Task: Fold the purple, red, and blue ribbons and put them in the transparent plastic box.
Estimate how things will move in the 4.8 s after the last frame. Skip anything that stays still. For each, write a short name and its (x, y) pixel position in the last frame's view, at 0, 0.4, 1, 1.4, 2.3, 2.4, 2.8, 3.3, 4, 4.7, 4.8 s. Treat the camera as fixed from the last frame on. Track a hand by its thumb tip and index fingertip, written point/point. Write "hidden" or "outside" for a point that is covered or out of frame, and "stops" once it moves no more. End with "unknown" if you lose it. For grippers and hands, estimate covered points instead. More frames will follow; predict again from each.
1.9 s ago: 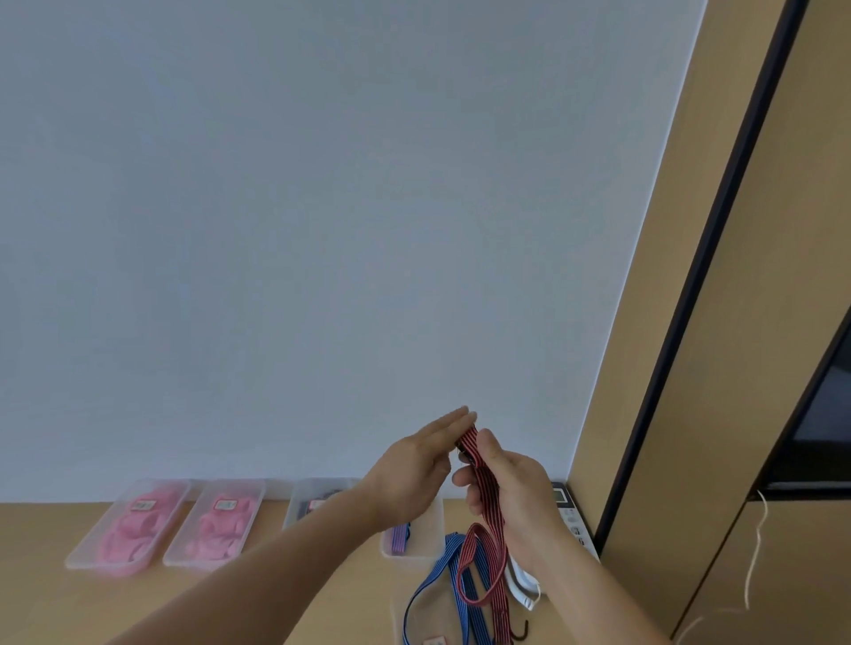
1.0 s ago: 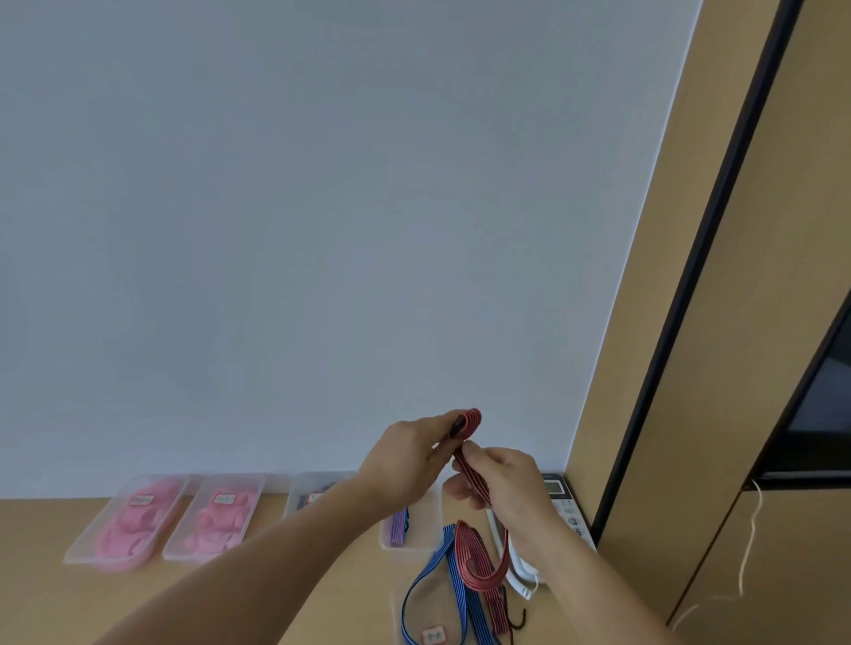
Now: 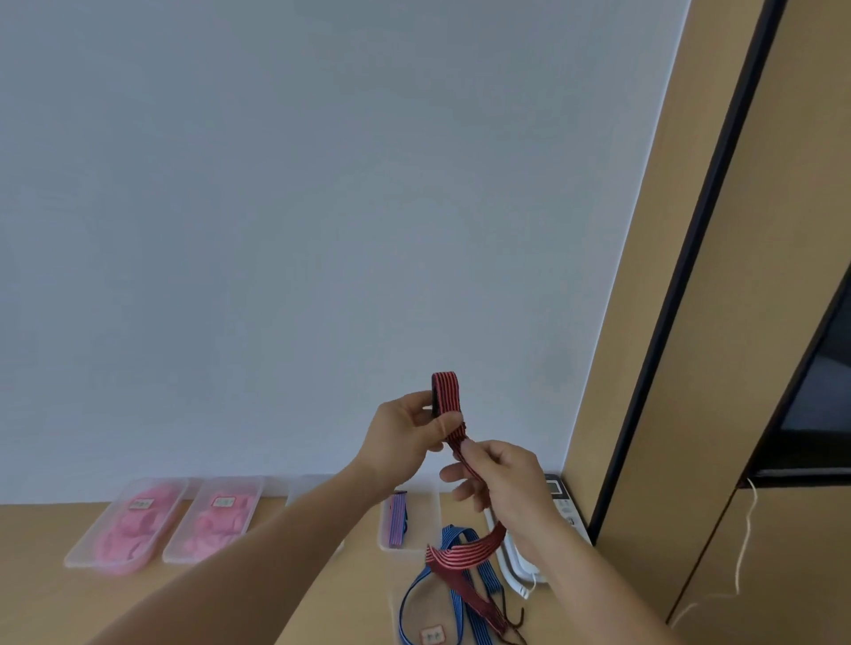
red striped ribbon with hooks: (456, 439) (480, 467) (463, 438) (462, 438) (466, 425) (460, 429) (467, 416) (477, 445) (461, 423) (484, 456) (482, 454)
left hand: (456, 413)/(457, 405) (470, 431)/(480, 404) (463, 414)/(471, 442) (459, 418)/(459, 414) (453, 405)/(473, 423) (463, 408)/(473, 423) (455, 380)/(469, 391) (477, 419)/(476, 383) (465, 401)/(475, 412) (447, 439)/(472, 399) (446, 436)/(473, 400)
right hand: (464, 444)/(452, 458) (494, 404)/(446, 463) (463, 433)/(446, 450) (464, 453)/(451, 466) (461, 428)/(451, 450) (450, 439)/(451, 464) (475, 430)/(461, 446) (493, 404)/(455, 449) (459, 426)/(445, 441) (488, 403)/(458, 459) (484, 404)/(457, 461)

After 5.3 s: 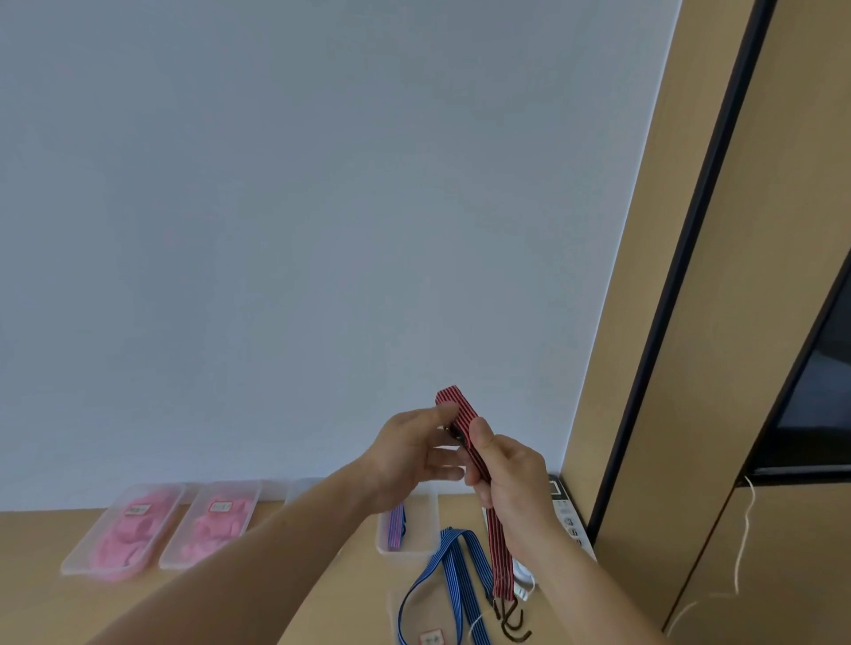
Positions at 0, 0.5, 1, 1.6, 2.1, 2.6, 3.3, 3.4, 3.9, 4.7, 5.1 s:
red striped ribbon with hooks: (468, 434) (473, 447) (468, 433) (458, 430) (459, 440) (429, 437) (401, 457) (409, 458) (431, 443) (420, 503) (416, 510)
left hand: (457, 408)/(472, 429) (457, 438)/(464, 400) (438, 443)/(445, 391) (466, 444)/(455, 414) (446, 447)/(459, 405) (412, 443)/(422, 405) (388, 435)/(390, 419) (397, 437)/(401, 423) (428, 419)/(433, 418) (398, 519)/(407, 485) (395, 522)/(399, 499)
right hand: (476, 419)/(461, 463) (490, 418)/(458, 470) (482, 423)/(455, 453) (465, 453)/(449, 475) (467, 454)/(441, 471) (428, 462)/(428, 437) (402, 452)/(403, 465) (414, 453)/(413, 467) (440, 440)/(438, 447) (425, 491)/(423, 499) (413, 506)/(416, 510)

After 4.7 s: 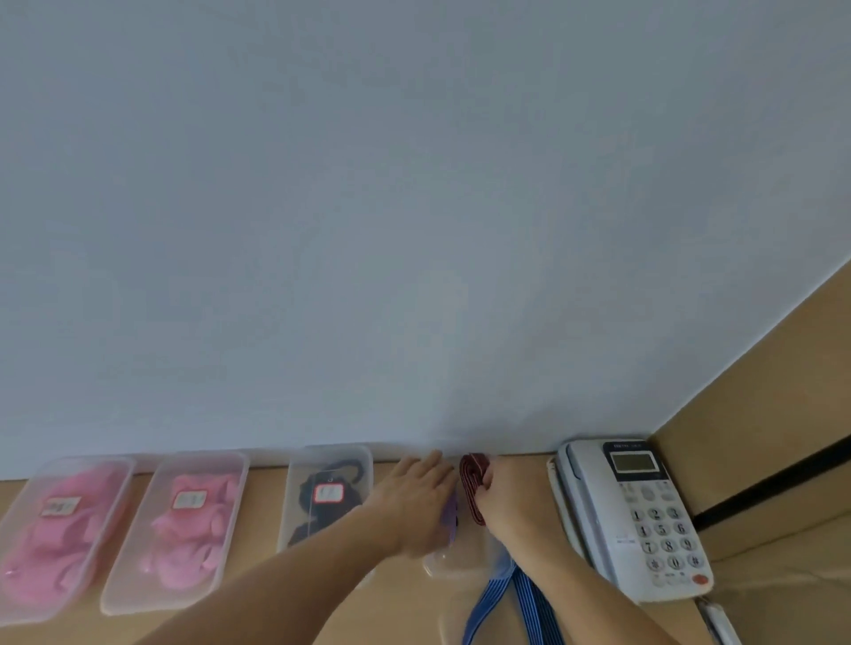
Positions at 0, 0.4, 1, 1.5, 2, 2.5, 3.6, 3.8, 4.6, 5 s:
blue striped ribbon with hooks: (521, 601) (521, 601) (521, 601) (521, 601) (521, 601) (538, 618) (622, 572) (594, 554) (606, 552) (636, 578)
left hand: (451, 520)/(456, 462) (444, 518)/(445, 477) (448, 508)/(445, 459) (482, 529)/(481, 471) outside/(499, 586) outside/(537, 600) (692, 508)/(713, 510) (666, 512)/(697, 517) (662, 580)/(654, 568) (694, 613)/(671, 536)
right hand: (486, 479)/(483, 488) (465, 490)/(468, 492) (476, 479)/(475, 482) (527, 531)/(532, 545) outside outside (762, 577)/(781, 550) (798, 611)/(641, 559) (691, 617)/outside (775, 611)/outside

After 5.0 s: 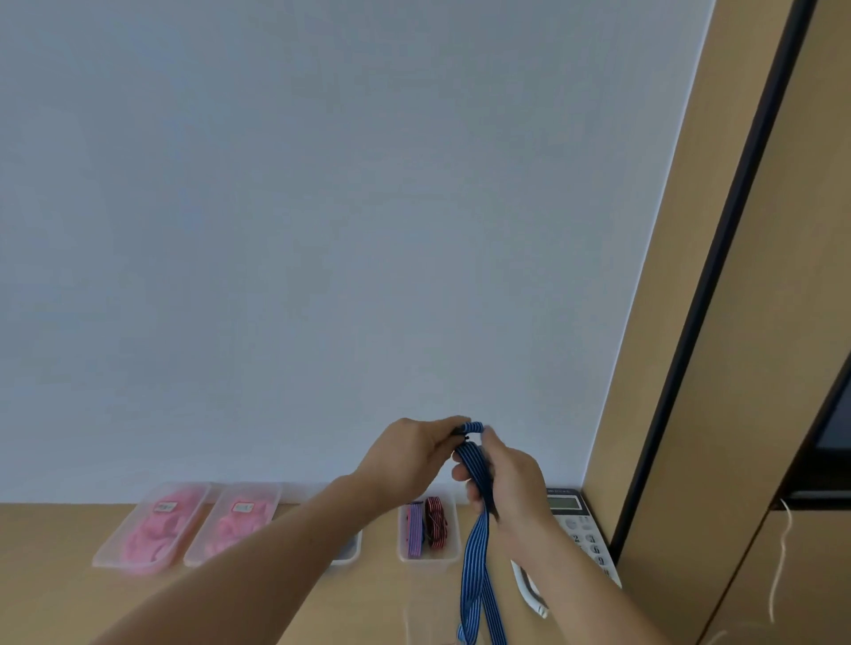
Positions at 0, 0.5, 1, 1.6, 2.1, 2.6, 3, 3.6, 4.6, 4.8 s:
blue striped ribbon with hooks: (476, 472) (479, 473) (472, 463) (484, 464) (478, 443) (466, 450) (478, 457) (467, 434) (472, 439) (470, 441)
left hand: (456, 430)/(467, 423) (441, 430)/(450, 397) (462, 419)/(473, 423) (437, 438)/(483, 412) (447, 415)/(465, 403) (453, 430)/(462, 442) (430, 454)/(467, 415) (462, 422)/(467, 418) (443, 437)/(454, 398) (470, 431)/(478, 451)
right hand: (483, 428)/(452, 460) (465, 436)/(451, 451) (465, 438)/(457, 476) (482, 418)/(457, 457) (484, 419)/(463, 452) (474, 432)/(460, 483) (477, 419)/(461, 466) (469, 432)/(466, 476) (480, 429)/(459, 461) (477, 433)/(461, 478)

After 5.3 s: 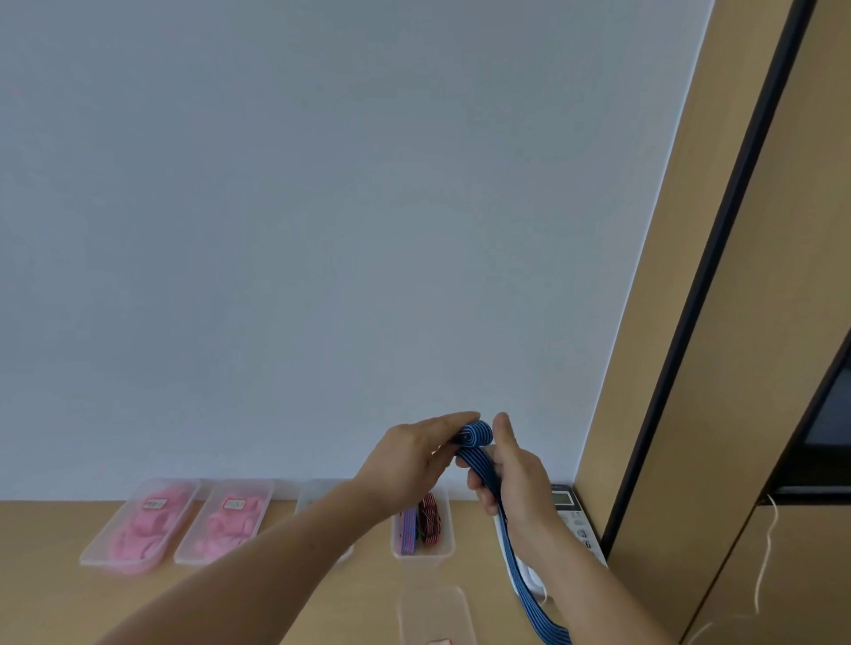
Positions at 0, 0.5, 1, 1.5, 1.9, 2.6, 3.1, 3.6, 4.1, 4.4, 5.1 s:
blue striped ribbon with hooks: (479, 459) (460, 444) (460, 423) (474, 450) (472, 451) (458, 419) (476, 463) (462, 431) (478, 445) (480, 459) (467, 417)
left hand: (453, 440)/(476, 410) (438, 442)/(455, 399) (463, 422)/(466, 422) (461, 436)/(471, 403) (427, 436)/(468, 405) (458, 416)/(465, 426) (458, 447)/(477, 414) (457, 415)/(477, 447) (469, 439)/(473, 403) (468, 455)/(484, 412) (473, 419)/(464, 393)
right hand: (498, 415)/(456, 466) (465, 438)/(449, 463) (466, 438)/(461, 476) (491, 412)/(456, 465) (485, 417)/(451, 457) (472, 430)/(459, 473) (481, 419)/(452, 473) (460, 440)/(452, 465) (503, 415)/(464, 470) (495, 426)/(464, 478) (483, 437)/(470, 477)

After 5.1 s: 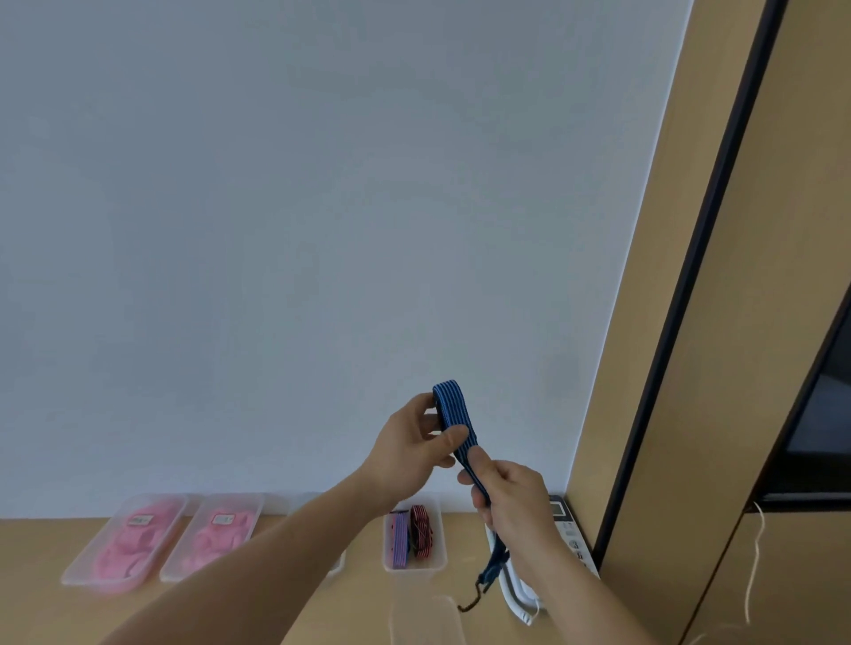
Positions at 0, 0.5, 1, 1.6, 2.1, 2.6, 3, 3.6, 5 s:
blue striped ribbon with hooks: (456, 426) (471, 475) (457, 443) (459, 431) (450, 463) (395, 469) (391, 497) (415, 526) (411, 561)
left hand: (462, 428)/(453, 402) (457, 463)/(481, 419) (458, 418)/(467, 457) (458, 447)/(461, 399) (428, 464)/(456, 425) (392, 482)/(401, 437) (388, 515)/(397, 483) (410, 531)/(412, 509) (409, 564)/(414, 535)
right hand: (472, 445)/(459, 486) (485, 432)/(441, 479) (466, 433)/(445, 472) (457, 461)/(448, 484) (454, 431)/(422, 464) (394, 506)/(387, 465) (401, 504)/(385, 492) (430, 517)/(409, 523) (423, 549)/(418, 547)

